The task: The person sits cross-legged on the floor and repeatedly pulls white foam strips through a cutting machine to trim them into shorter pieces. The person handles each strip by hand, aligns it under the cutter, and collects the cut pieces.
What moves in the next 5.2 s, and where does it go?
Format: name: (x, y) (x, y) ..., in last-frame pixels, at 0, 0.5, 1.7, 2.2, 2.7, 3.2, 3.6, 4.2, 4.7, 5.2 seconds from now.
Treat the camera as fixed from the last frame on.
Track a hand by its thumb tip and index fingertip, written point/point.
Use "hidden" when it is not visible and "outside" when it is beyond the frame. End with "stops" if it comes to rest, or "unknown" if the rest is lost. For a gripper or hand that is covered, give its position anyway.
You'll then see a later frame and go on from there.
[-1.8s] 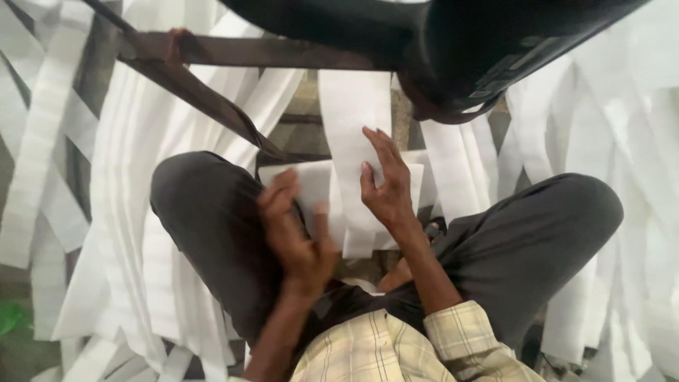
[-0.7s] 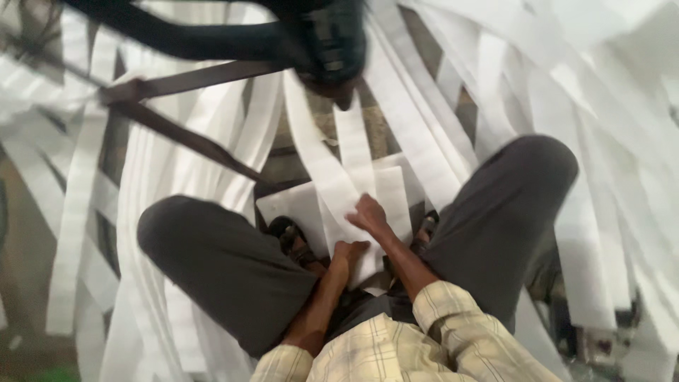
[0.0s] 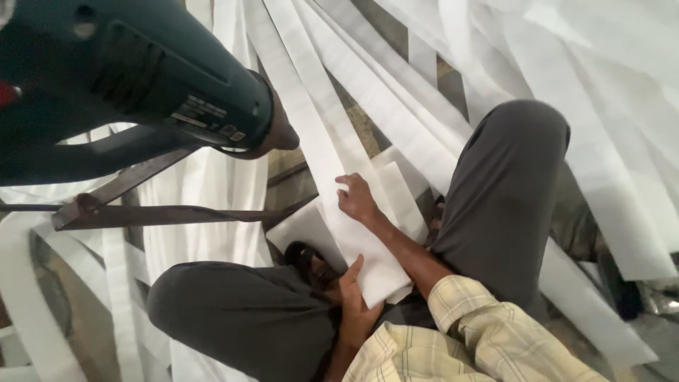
long white foam strip: (313, 143) (311, 179) (340, 193) (331, 172) (354, 210) (352, 197) (350, 186) (346, 170) (336, 169) (351, 157)
long white foam strip: (334, 117) (353, 147) (338, 158) (332, 173) (336, 178) (338, 178) (339, 177) (345, 168) (357, 163) (362, 158)
left hand: (362, 257)/(379, 254) (313, 234)/(345, 220) (344, 219)/(362, 210) (351, 221)/(371, 205) (351, 214)/(375, 198) (346, 213)/(372, 200) (340, 212)/(367, 198) (355, 211)/(370, 195) (342, 209)/(335, 183) (364, 209)/(346, 185)
right hand: (338, 188)/(335, 177) (368, 188)/(395, 163) (374, 192)/(384, 164) (379, 218)/(377, 184) (376, 215)/(377, 185) (358, 220)/(369, 190) (364, 211)/(365, 190) (362, 238)/(372, 189) (378, 197)/(381, 164) (386, 200)/(384, 158)

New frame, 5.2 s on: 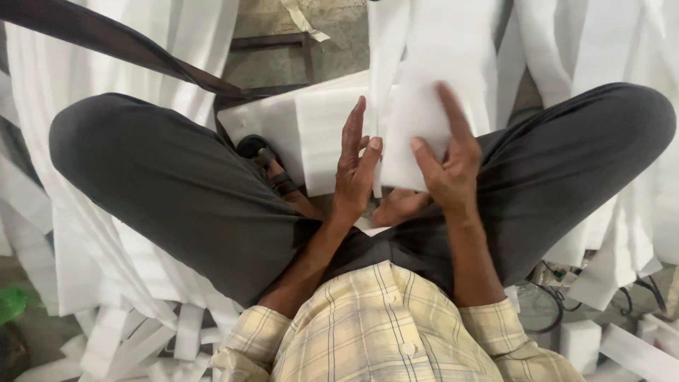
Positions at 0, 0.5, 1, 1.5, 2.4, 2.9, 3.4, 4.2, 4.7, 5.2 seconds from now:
long white foam strip: (383, 74) (347, 87) (368, 85) (364, 84) (360, 83) (373, 33) outside (381, 60) (399, 83) (424, 84)
long white foam strip: (437, 80) (391, 96) (411, 94) (402, 97) (398, 96) (416, 30) (422, 13) (420, 83) (439, 101) (462, 102)
left hand: (375, 144)/(360, 107) (344, 150)/(341, 127) (368, 156)/(362, 105) (363, 147)/(359, 100) (329, 157)/(354, 95) (304, 51)/outside (342, 4)/outside (406, 156)/(387, 116) (369, 160)/(388, 110) (429, 133)/(406, 74)
right hand: (420, 144)/(442, 91) (395, 162)/(393, 118) (404, 149)/(416, 99) (399, 149)/(410, 94) (395, 150)/(402, 89) (417, 50)/outside (425, 15)/outside (431, 141)/(423, 116) (456, 149)/(443, 121) (472, 150)/(466, 128)

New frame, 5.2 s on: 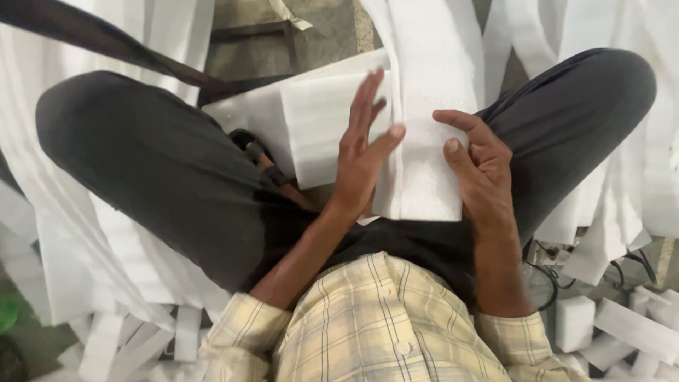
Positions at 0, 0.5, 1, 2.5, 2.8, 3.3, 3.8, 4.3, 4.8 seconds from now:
long white foam strip: (394, 80) (362, 76) (342, 41) (367, 64) (386, 72) (401, 91) (391, 105) (398, 105) (393, 108)
long white foam strip: (433, 95) (398, 95) (396, 66) (407, 97) (432, 106) (450, 121) (452, 129) (449, 136) (458, 130)
left hand: (402, 129)/(375, 71) (382, 208)/(367, 175) (368, 155)/(360, 138) (397, 216)/(393, 208) (391, 172)/(369, 133) (447, 168)/(422, 104) (418, 166)/(376, 104) (421, 169)/(386, 102) (415, 166)/(375, 110)
right hand: (446, 143)/(440, 122) (410, 189)/(418, 123) (410, 138)/(417, 83) (419, 201)/(423, 141) (472, 222)/(453, 160) (516, 282)/(472, 232) (458, 134)/(445, 83) (451, 134)/(441, 96) (452, 85)/(470, 24)

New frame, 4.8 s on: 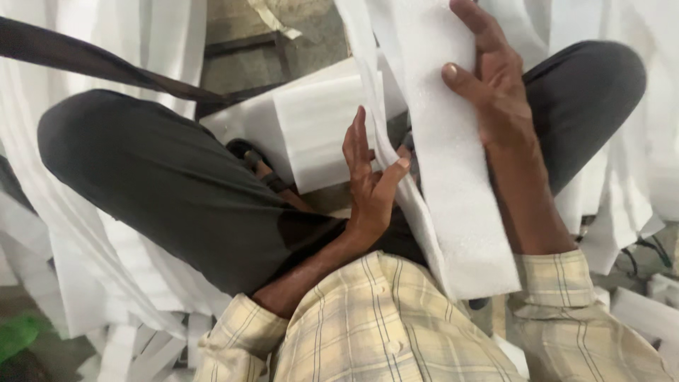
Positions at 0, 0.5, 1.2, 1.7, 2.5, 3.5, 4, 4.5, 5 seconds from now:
long white foam strip: (377, 106) (376, 121) (364, 95) (319, 77) outside (337, 36) (344, 35) (368, 23) (368, 42)
long white foam strip: (443, 122) (423, 141) (411, 132) (377, 113) (400, 83) (406, 113) (400, 104) (418, 87) (423, 92)
left hand: (404, 162)/(360, 110) (400, 156)/(365, 108) (398, 156)/(361, 108) (294, 130)/(311, 71) (345, 39)/(312, 1) (373, 81)/(347, 51) (329, 107)/(339, 50) (349, 94)/(360, 40) (385, 81)/(353, 39)
right hand: (432, 78)/(443, 15) (417, 132)/(410, 97) (412, 126)/(400, 89) (364, 91)/(353, 49) (363, 31)/outside (377, 80)/(374, 47) (391, 70)/(375, 42) (417, 52)/(403, 67) (422, 77)/(402, 55)

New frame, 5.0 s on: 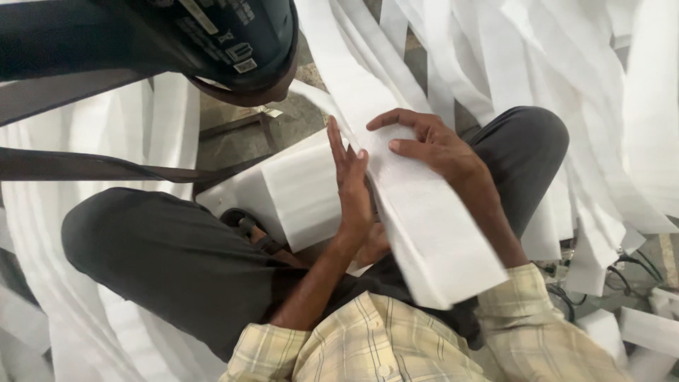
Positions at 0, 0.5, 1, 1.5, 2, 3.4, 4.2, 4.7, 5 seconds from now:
long white foam strip: (345, 122) (372, 169) (370, 189) (366, 186) (352, 185) (319, 122) (311, 136) (368, 172) (378, 179)
long white foam strip: (395, 159) (421, 185) (417, 206) (412, 205) (399, 198) (349, 146) (350, 159) (408, 190) (418, 190)
left hand: (361, 152)/(332, 119) (366, 141)/(335, 108) (384, 189)/(344, 151) (378, 192)/(342, 156) (339, 197)/(329, 154) (349, 152)/(320, 131) (345, 172)/(335, 149) (350, 156)/(333, 131) (357, 139)/(332, 120)
right hand: (392, 148)/(373, 131) (448, 218)/(418, 203) (401, 176)/(386, 145) (400, 176)/(384, 146) (386, 172)/(370, 140) (351, 157)/(337, 124) (345, 165)/(329, 135) (404, 175)/(385, 141) (424, 185)/(406, 151)

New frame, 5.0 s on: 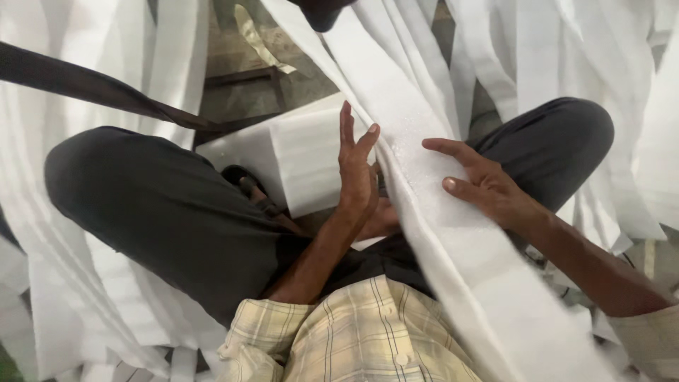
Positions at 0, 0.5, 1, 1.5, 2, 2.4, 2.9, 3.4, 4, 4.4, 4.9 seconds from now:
long white foam strip: (388, 170) (400, 191) (390, 173) (384, 171) (384, 172) (379, 167) (362, 144) (372, 148) (397, 214) stops
long white foam strip: (433, 186) (448, 198) (437, 185) (433, 190) (431, 190) (423, 184) (408, 156) (416, 154) (433, 214) (434, 225) (432, 219)
left hand: (372, 126)/(344, 101) (400, 165)/(366, 122) (402, 171)/(362, 127) (391, 168)/(354, 126) (390, 168)/(354, 128) (385, 166)/(353, 129) (313, 130)/(315, 69) (327, 95)/(317, 31) (378, 144)/(350, 103) (379, 149)/(345, 112) (390, 209)/(372, 187)
right hand: (441, 181)/(423, 143) (438, 171)/(415, 142) (425, 151)/(413, 109) (413, 143)/(398, 106) (412, 143)/(397, 106) (406, 148)/(389, 111) (380, 99)/(367, 56) (377, 64)/(363, 14) (395, 135)/(382, 85) (436, 207)/(414, 160) (437, 206)/(422, 182)

